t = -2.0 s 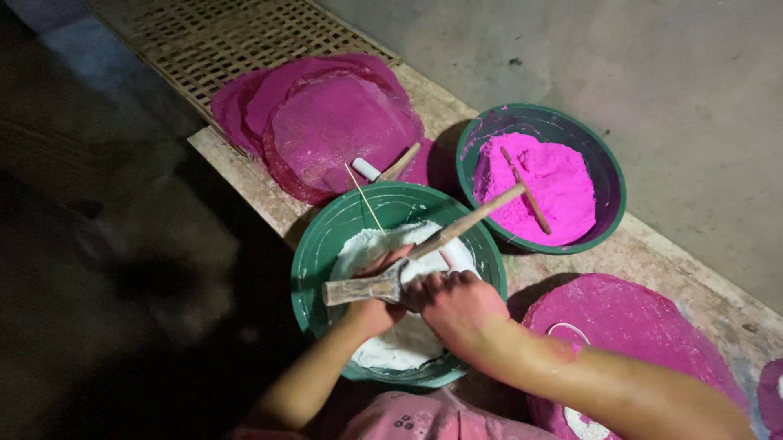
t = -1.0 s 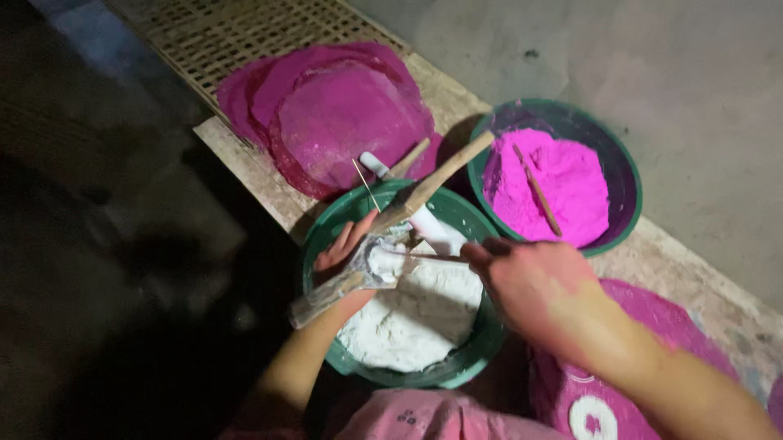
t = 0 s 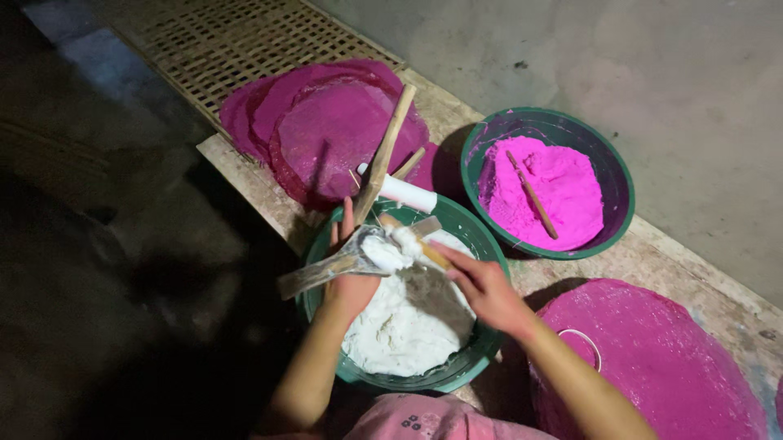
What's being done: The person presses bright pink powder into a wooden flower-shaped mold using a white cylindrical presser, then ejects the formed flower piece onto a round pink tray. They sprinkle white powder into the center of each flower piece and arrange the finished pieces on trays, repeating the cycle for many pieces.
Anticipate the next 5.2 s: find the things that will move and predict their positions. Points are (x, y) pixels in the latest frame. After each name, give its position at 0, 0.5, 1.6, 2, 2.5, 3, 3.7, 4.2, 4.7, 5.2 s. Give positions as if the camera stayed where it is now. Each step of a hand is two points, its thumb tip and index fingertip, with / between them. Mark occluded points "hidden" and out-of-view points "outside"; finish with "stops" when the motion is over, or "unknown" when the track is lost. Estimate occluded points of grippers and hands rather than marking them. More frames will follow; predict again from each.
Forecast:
wooden hand press with brass nozzle: (371, 226) (350, 199) outside outside outside outside outside (659, 431) (642, 425) (627, 397)
wooden spatula for white dough: (431, 254) (405, 305) stops
thin white ring: (579, 350) (579, 350) (579, 350) (579, 350) (579, 350) (594, 420) stops
round pink mesh tray: (642, 369) (642, 369) (642, 369) (616, 398) (633, 408) (623, 405) (638, 408) stops
left hand: (387, 255)/(367, 212) (360, 234)/(361, 226) outside/(633, 402) (541, 356)/(517, 309) outside/(577, 367) outside/(600, 381) (636, 362)/(674, 353) (584, 320)/(596, 319) (564, 313)/(578, 321) (574, 288)/(581, 300)
right hand: (447, 276)/(433, 244) (427, 302)/(416, 265) outside outside outside outside outside outside outside outside

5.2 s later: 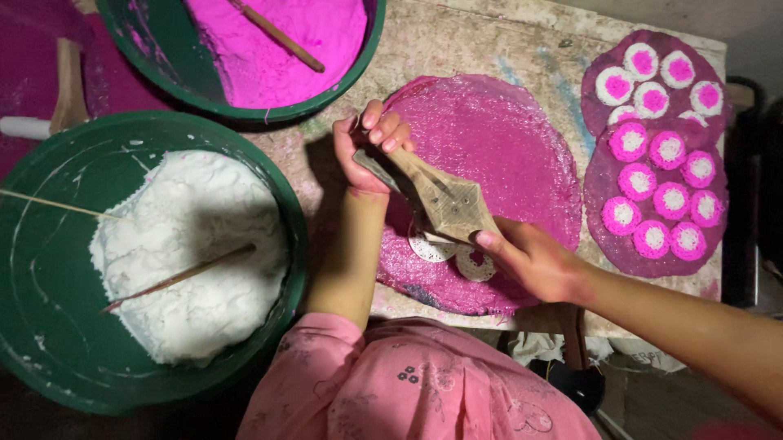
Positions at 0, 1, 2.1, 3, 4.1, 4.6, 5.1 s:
wooden hand press with brass nozzle: (443, 205) (652, 274) (681, 283) (675, 282) (478, 247) (434, 214) (443, 198)
left hand: (350, 119)/(364, 128) (457, 227)/(438, 206) (436, 267)/(438, 196) (373, 187)/(330, 141) (359, 158)/(414, 154) (319, 153)/(345, 167) (339, 126)/(361, 145)
right hand: (480, 234)/(475, 242) (676, 350)/(622, 305) (697, 362)/(633, 298) (693, 358)/(621, 298) (526, 253)/(505, 282) (470, 231)/(474, 257) (475, 218)/(482, 212)

